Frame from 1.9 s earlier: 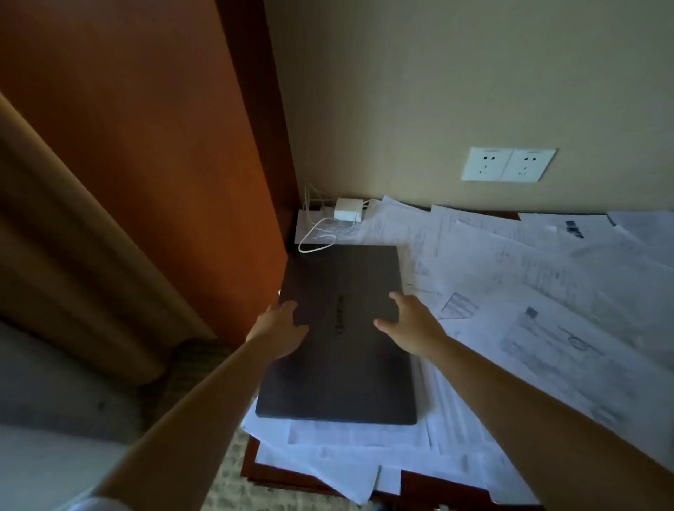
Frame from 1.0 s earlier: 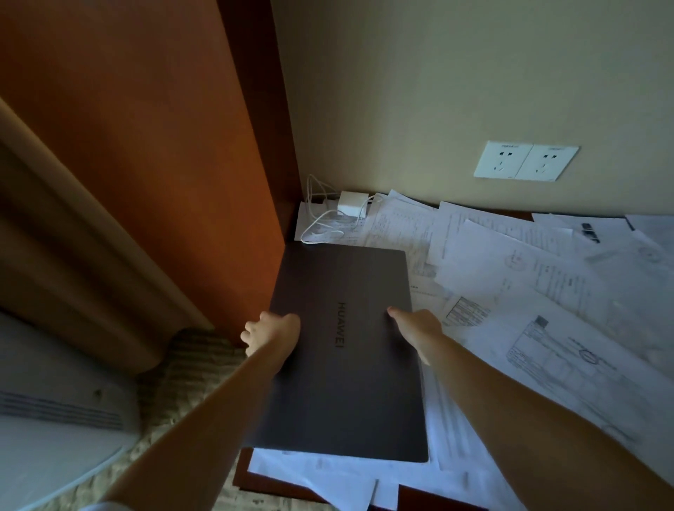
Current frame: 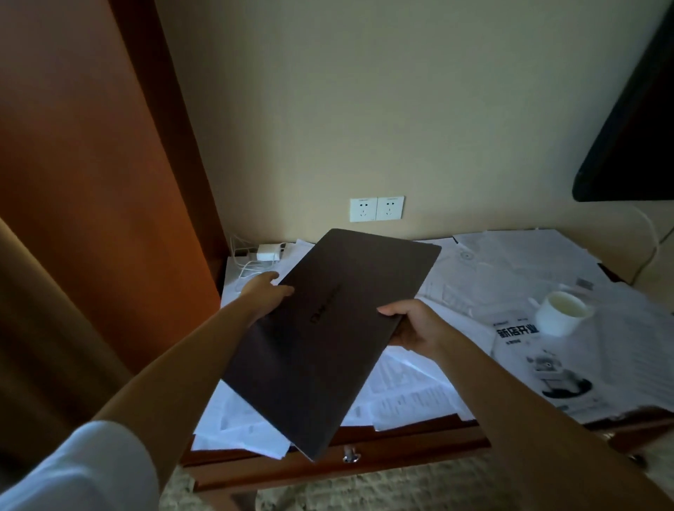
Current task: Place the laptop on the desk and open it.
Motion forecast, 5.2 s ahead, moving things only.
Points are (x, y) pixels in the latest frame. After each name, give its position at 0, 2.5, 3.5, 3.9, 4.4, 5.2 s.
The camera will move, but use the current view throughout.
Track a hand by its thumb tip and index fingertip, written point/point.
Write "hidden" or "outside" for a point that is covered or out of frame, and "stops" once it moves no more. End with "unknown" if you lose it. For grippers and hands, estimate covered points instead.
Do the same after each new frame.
gray Huawei laptop: (329, 327) (461, 271) (446, 291) (447, 294) (441, 296) (441, 298)
left hand: (293, 286)/(277, 274) (435, 298)/(430, 294) (419, 326)/(410, 320) (409, 319)/(409, 335) (389, 317)/(375, 319) (384, 318)/(381, 318)
right hand: (376, 315)/(366, 309) (485, 290)/(481, 286) (472, 317)/(468, 317) (482, 328)/(477, 334) (482, 306)/(496, 294) (482, 305)/(491, 298)

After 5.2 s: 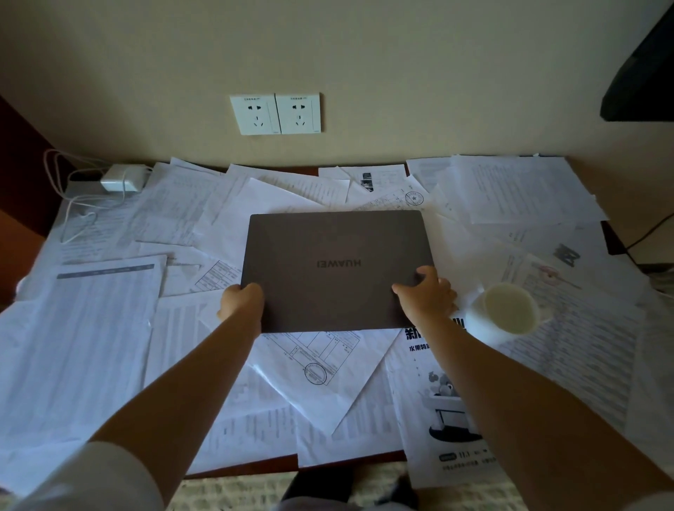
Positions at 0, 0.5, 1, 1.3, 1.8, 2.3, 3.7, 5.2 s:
gray Huawei laptop: (338, 271) (339, 272) (342, 274) (340, 272) (341, 271) (342, 270) (336, 267) (337, 227)
left hand: (250, 295)/(253, 291) (277, 298)/(258, 277) (328, 333)/(336, 318) (300, 343)/(302, 335) (301, 376)/(307, 353) (301, 359)/(306, 314) (305, 357)/(269, 291) (257, 304)/(260, 227)
right hand: (397, 284)/(417, 271) (401, 289)/(414, 275) (391, 327)/(390, 304) (343, 330)/(343, 295) (347, 320)/(324, 292) (371, 307)/(355, 284) (310, 278)/(340, 221) (313, 147)/(331, 83)

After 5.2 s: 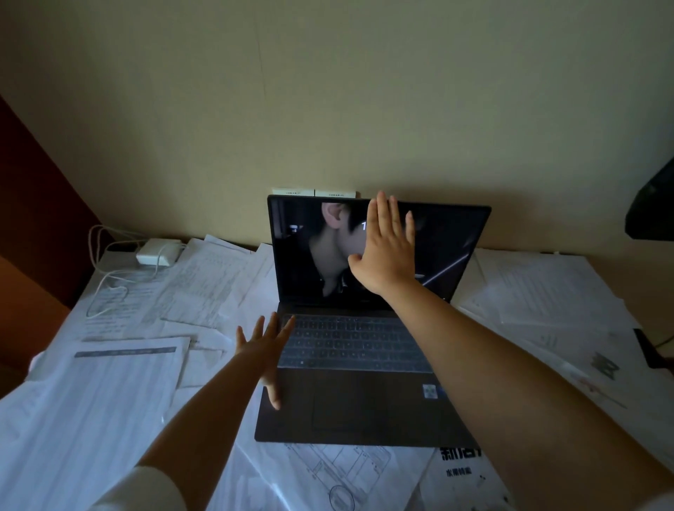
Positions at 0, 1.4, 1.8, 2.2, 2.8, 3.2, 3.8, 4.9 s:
left hand: (279, 403)/(289, 315) (321, 382)/(315, 299) (374, 360)/(368, 310) (380, 337)/(377, 308) (373, 335)/(372, 314) (355, 363)/(353, 340) (306, 450)/(297, 421) (268, 429)/(258, 406)
right hand: (354, 250)/(376, 197) (368, 286)/(373, 244) (409, 342)/(424, 315) (418, 327)/(443, 312) (418, 328)/(441, 310) (408, 358)/(421, 337) (371, 439)/(374, 389) (413, 420)/(464, 405)

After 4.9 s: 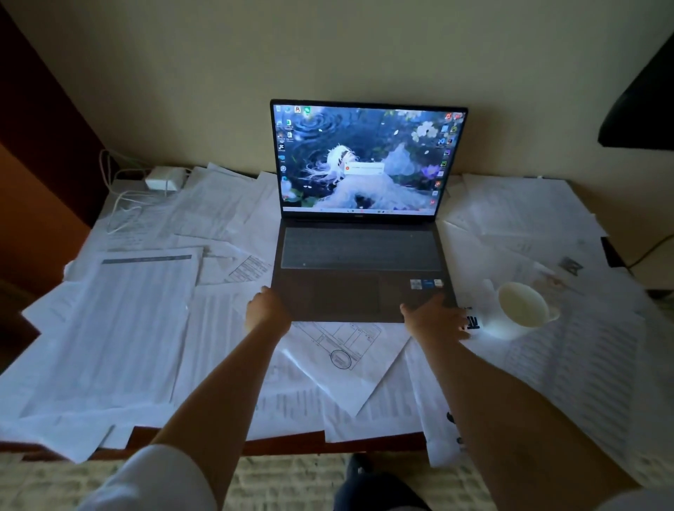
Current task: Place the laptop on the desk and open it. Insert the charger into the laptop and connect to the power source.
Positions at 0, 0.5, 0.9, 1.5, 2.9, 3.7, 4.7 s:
white charger with cable: (164, 179) (164, 179) (164, 179) (164, 179) (164, 179) (159, 156) (191, 212)
left hand: (277, 312)/(267, 297) (281, 318)/(274, 308) (280, 318)/(272, 304) (221, 298)/(232, 267) (125, 191)/(139, 180) (119, 181)/(129, 178) (79, 193)/(48, 185)
right hand: (400, 305)/(445, 293) (402, 301)/(443, 287) (399, 303)/(442, 285) (310, 288)/(331, 250) (159, 168)/(178, 164) (151, 154)/(168, 157) (197, 210)/(219, 213)

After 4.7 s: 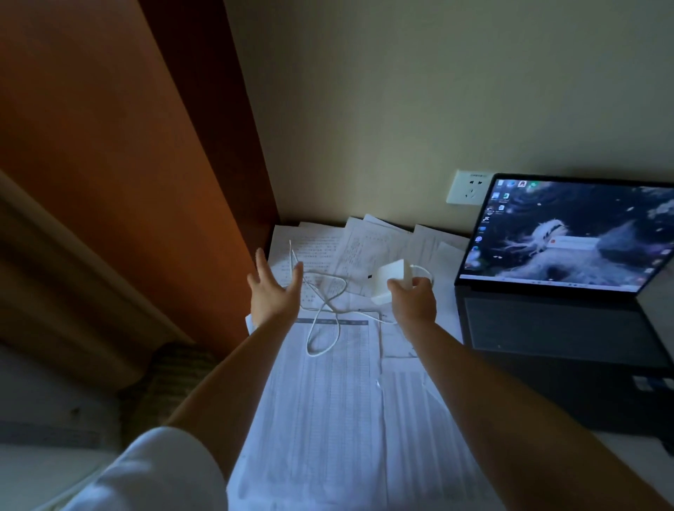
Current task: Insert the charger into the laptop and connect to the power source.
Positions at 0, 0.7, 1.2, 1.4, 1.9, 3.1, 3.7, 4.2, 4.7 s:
white charger with cable: (388, 282) (375, 295) (382, 316) (386, 323) (381, 338) (391, 316) (387, 325) (385, 338) (386, 338)
left hand: (299, 262)/(263, 249) (289, 263)/(294, 281) (318, 306)/(321, 312) (340, 344)/(346, 339) (338, 347)/(331, 354) (439, 197)/(443, 202) (422, 270)/(426, 275) (431, 291)/(438, 291) (432, 295)/(437, 292)
right hand: (393, 279)/(407, 281) (381, 299)/(388, 307) (384, 320)/(390, 328) (396, 323)/(397, 337) (380, 288)/(374, 291) (455, 210)/(446, 221) (456, 280)/(448, 284) (473, 305)/(478, 293) (463, 307)/(466, 291)

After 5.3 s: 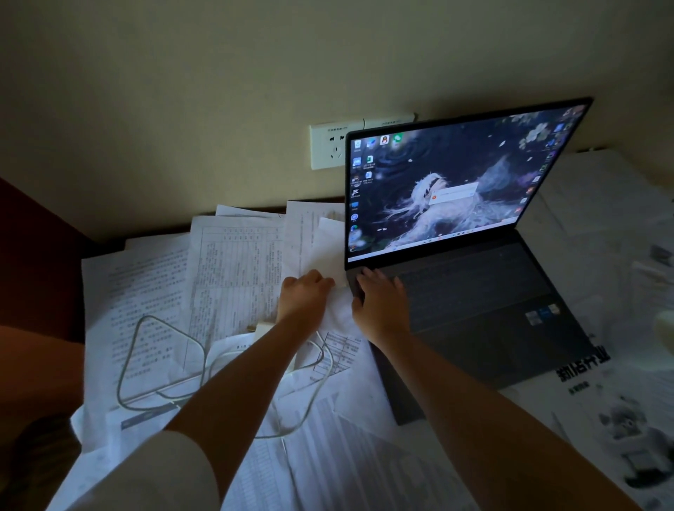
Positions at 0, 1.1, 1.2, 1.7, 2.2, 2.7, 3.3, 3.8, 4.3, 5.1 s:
white charger with cable: (269, 339) (265, 336) (265, 335) (265, 335) (282, 348) (283, 347) (242, 316) (282, 313) (157, 88) (286, 117)
left hand: (324, 290)/(329, 277) (328, 281)/(338, 276) (326, 280)/(339, 273) (327, 284)/(335, 273) (288, 308)/(304, 288) (263, 366)/(275, 313) (240, 341)/(222, 269) (221, 386)/(176, 288) (316, 372)/(313, 333) (86, 218)/(97, 197)
right hand: (358, 293)/(359, 267) (359, 297)/(354, 268) (359, 296)/(354, 269) (357, 300)/(354, 268) (348, 307)/(344, 278) (322, 348)/(318, 321) (302, 319)/(306, 293) (282, 329)/(313, 325) (160, 138)/(247, 168) (275, 140)/(309, 134)

